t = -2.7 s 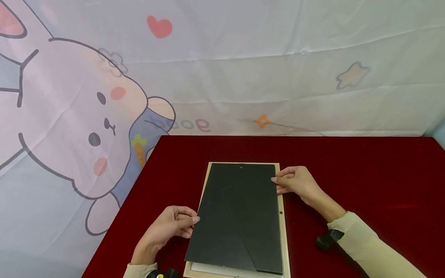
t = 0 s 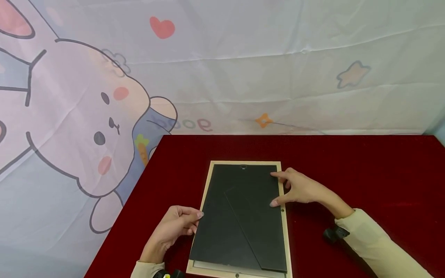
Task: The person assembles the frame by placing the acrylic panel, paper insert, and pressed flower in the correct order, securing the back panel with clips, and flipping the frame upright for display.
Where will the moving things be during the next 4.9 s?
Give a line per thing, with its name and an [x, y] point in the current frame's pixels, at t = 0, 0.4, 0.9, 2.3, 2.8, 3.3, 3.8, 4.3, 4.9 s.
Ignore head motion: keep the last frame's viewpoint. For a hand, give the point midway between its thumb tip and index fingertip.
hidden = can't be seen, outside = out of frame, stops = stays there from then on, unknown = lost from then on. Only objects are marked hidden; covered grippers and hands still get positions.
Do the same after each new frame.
left hand: [204, 212] [204, 212] [204, 213] [204, 210] [223, 217] [237, 236] [238, 236] stops

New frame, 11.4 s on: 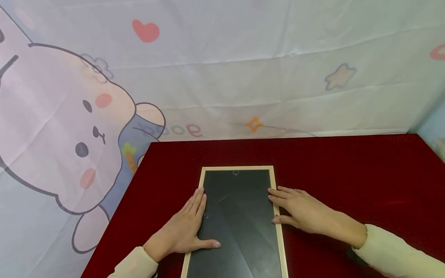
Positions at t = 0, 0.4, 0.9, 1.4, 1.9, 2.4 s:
right hand: [267, 205] [266, 205] [266, 206] [273, 198] [266, 194] unknown

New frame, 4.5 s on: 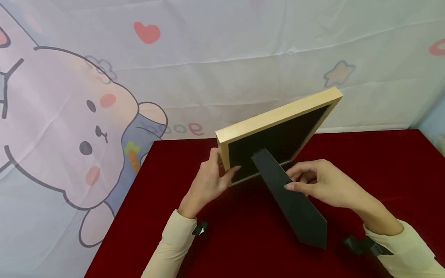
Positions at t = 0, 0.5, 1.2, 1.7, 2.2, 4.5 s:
black frame back panel with stand: [275, 146] [287, 166] [288, 168] [289, 174] [289, 157] [294, 168]
wooden picture frame: [275, 141] [289, 155] [291, 155] [291, 155] [295, 156] [298, 168]
left hand: [232, 160] [234, 169] [232, 176] [237, 182] [253, 193] [233, 169]
right hand: [281, 183] [284, 196] [348, 140] [346, 118] [336, 101] [335, 116]

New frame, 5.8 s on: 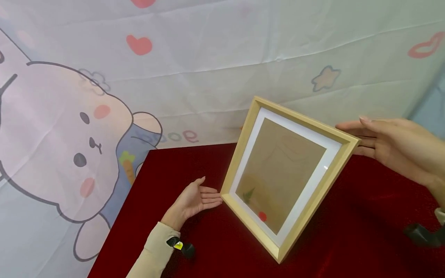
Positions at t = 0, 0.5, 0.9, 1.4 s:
black frame back panel with stand: hidden [278, 174] [278, 177] [272, 167]
wooden picture frame: hidden [281, 175] [280, 177] [273, 167]

